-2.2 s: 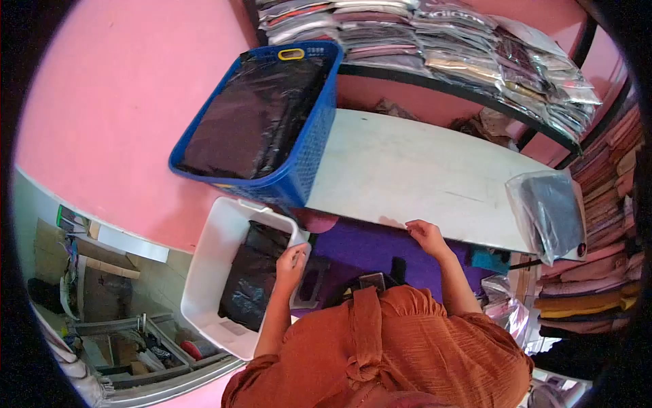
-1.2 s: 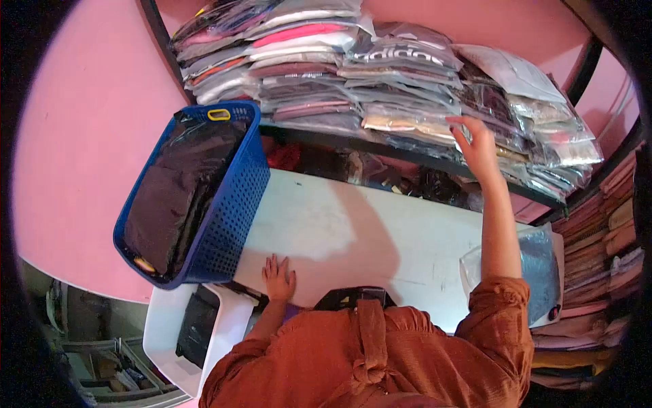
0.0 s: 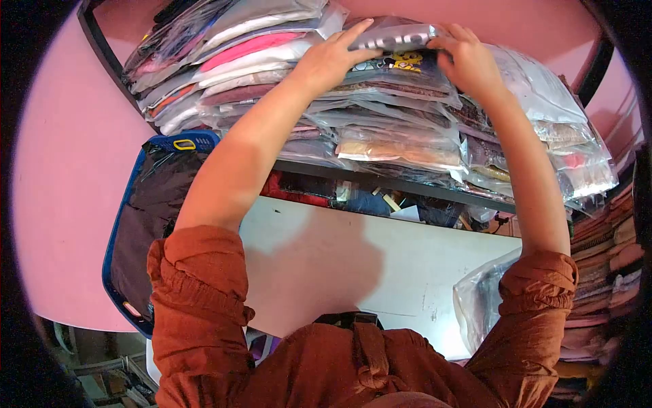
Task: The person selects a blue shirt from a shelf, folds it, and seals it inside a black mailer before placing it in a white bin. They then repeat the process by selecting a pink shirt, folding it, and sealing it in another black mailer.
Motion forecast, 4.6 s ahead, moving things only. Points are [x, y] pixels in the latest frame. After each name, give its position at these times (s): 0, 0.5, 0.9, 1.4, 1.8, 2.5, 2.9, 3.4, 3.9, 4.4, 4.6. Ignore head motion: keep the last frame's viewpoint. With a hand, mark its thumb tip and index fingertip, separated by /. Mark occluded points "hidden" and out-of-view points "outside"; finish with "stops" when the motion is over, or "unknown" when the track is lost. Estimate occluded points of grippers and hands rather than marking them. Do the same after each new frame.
blue cartoon shirt in clear plastic: [392, 65] [381, 62] [383, 62] [382, 67] [387, 142] [360, 281] [354, 290] [352, 256] stops
dark Adidas shirt in clear plastic: [395, 36] [401, 33] [401, 32] [403, 36] [405, 57] hidden hidden hidden hidden hidden hidden
left hand: [349, 56]/[379, 52] [337, 50]/[379, 38] [350, 57]/[379, 43] [350, 50]/[382, 39] [342, 79]/[372, 72] [329, 305]/[325, 281] [323, 270]/[311, 251] [326, 244]/[324, 232] [319, 307]/[327, 300] [321, 304]/[326, 298] [321, 284]/[321, 277]
right hand: [447, 48]/[436, 40] [422, 78]/[414, 60] [424, 77]/[413, 60] [434, 84]/[426, 73] [440, 209]/[434, 198] [393, 302]/[396, 287] [391, 263]/[396, 257] [396, 239]/[391, 234] [375, 314]/[368, 300] [376, 305]/[369, 294] [376, 282]/[384, 266]

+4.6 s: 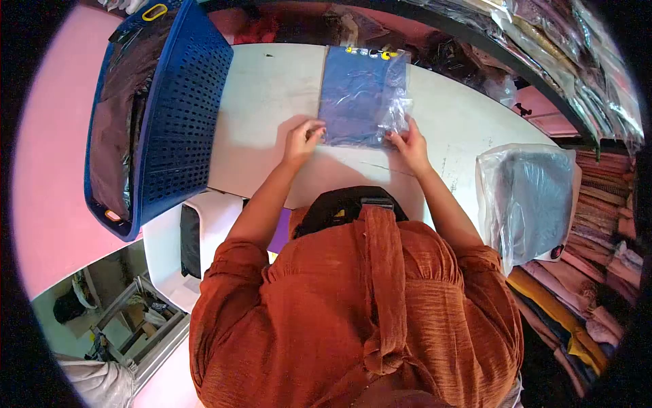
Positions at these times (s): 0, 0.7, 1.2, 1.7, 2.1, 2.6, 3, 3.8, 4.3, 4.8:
blue cartoon shirt in clear plastic: [364, 97] [362, 100] [358, 103] [355, 91] [351, 100] [349, 106] stops
left hand: [323, 133]/[324, 125] [302, 132]/[301, 125] [321, 156]/[318, 139] [306, 140]/[288, 111] [288, 132]/[288, 132] [290, 142]/[287, 142] [304, 150]/[309, 133] [305, 137]/[304, 131] [314, 147]/[316, 131] [322, 159]/[327, 135]
right hand: [391, 133]/[401, 114] [366, 158]/[360, 144] [419, 82]/[407, 80] [398, 140]/[395, 126] [396, 141]/[391, 127] [314, 153]/[298, 138] [349, 132]/[343, 116] [374, 126]/[377, 113] [341, 129]/[345, 97] [354, 146]/[345, 127]

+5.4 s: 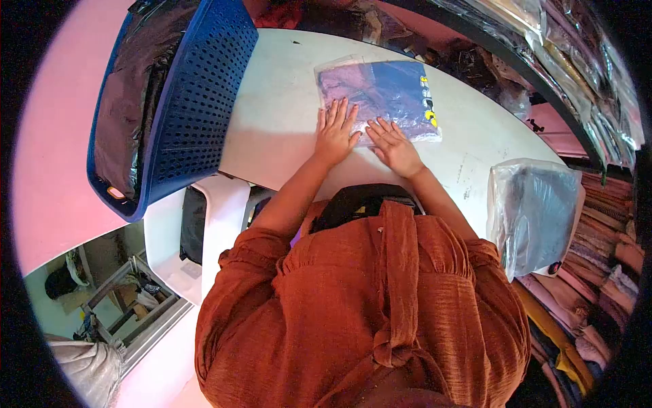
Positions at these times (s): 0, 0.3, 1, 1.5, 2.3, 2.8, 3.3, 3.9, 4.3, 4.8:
blue cartoon shirt in clear plastic: [378, 101] [384, 97] [393, 95] [392, 100] [394, 102] [395, 102] [393, 102] [383, 88] stops
left hand: [360, 134]/[357, 107] [367, 139]/[369, 115] [343, 146]/[340, 141] [337, 158]/[336, 158] [348, 124]/[343, 110] [383, 162]/[403, 142] [378, 152]/[395, 142] [363, 137]/[350, 106] [361, 133]/[365, 112] [355, 138]/[353, 112]
right hand: [372, 150]/[369, 128] [406, 138]/[403, 127] [414, 147]/[432, 132] [414, 168]/[408, 161] [421, 151]/[432, 129] [430, 151]/[439, 127] [416, 144]/[414, 135] [379, 139]/[371, 125] [387, 139]/[387, 119] [377, 142]/[375, 126]

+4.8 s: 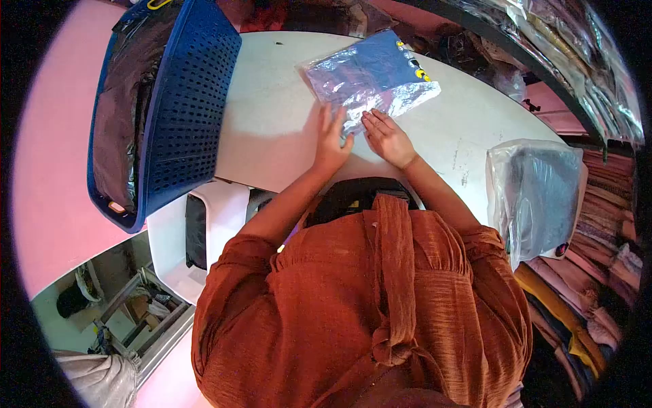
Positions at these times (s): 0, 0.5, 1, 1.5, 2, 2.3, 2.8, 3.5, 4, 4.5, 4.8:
blue cartoon shirt in clear plastic: [371, 80] [373, 78] [360, 87] [371, 118] stops
black plastic mailer: hidden hidden hidden hidden hidden hidden hidden hidden [510, 199] [502, 207] [482, 219]
left hand: [344, 133]/[340, 107] [344, 119]/[335, 103] [326, 82]/[317, 60] [335, 68]/[331, 61] [353, 89]/[342, 65] [350, 87]/[341, 63] [294, 150]/[281, 131] [293, 154]/[280, 136] [292, 153]/[280, 134] [293, 157]/[281, 144] [316, 156]/[312, 141]
right hand: [367, 135]/[364, 119] [361, 133]/[361, 113] [405, 87]/[398, 92] [411, 80]/[422, 66] [402, 88]/[395, 74] [402, 85]/[398, 70] [455, 160]/[458, 150] [540, 204]/[556, 197] [523, 185]/[530, 181] [517, 191]/[517, 186] [476, 220]/[476, 216]

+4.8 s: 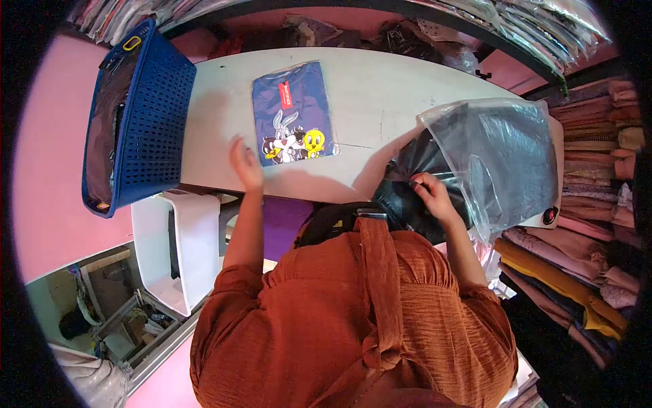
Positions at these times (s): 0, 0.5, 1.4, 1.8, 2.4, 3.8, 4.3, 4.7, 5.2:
blue cartoon shirt in clear plastic: [293, 113] [293, 113] [304, 114] [333, 114] [379, 120] [379, 120] [397, 126] [383, 127] [372, 95]
black plastic mailer: [423, 186] [399, 179] [236, 129] [241, 123] [285, 100] [255, 116] stops
left hand: [247, 149]/[242, 137] [369, 154]/[380, 150] [227, 172]/[224, 153] [245, 162]/[241, 144] [283, 144]/[283, 125] [233, 162]/[230, 145] [272, 153]/[271, 135] [338, 124]/[328, 99] [339, 75]/[319, 47]
right hand: [416, 187]/[415, 183] [370, 199]/[365, 196] [311, 97]/[327, 91] [355, 107]/[371, 97] [306, 147]/[302, 124] [373, 119]/[377, 104] [436, 104]/[451, 101] [417, 96]/[426, 92] [414, 68]/[409, 60]

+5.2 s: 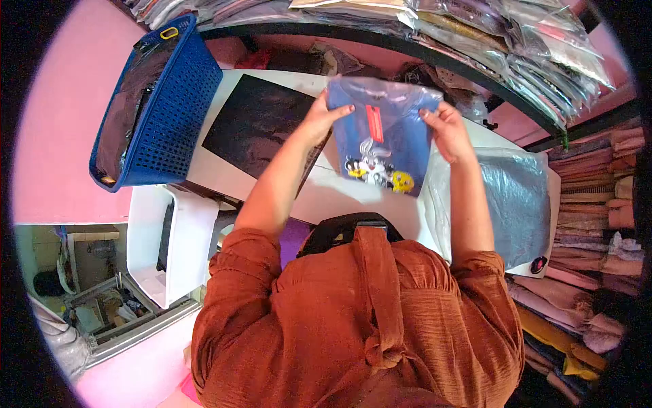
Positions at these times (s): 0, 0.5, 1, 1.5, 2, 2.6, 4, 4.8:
blue cartoon shirt in clear plastic: [380, 133] [375, 154] [372, 142] [378, 150] [377, 152] [336, 180] hidden hidden
black plastic mailer: [266, 131] [266, 131] [266, 131] [273, 132] [279, 134] stops
left hand: [353, 109]/[341, 80] [350, 193]/[366, 192] [388, 178]/[381, 177] [298, 153]/[286, 136] [293, 172]/[296, 156] [271, 161]/[284, 139] [270, 189]/[250, 165] [265, 193]/[260, 165]
right hand: [422, 112]/[418, 105] [418, 191]/[409, 182] [403, 179]/[404, 173] [410, 182]/[416, 162] [426, 180]/[419, 165] [388, 185]/[377, 175] [312, 151]/[313, 138] [282, 147]/[282, 128]

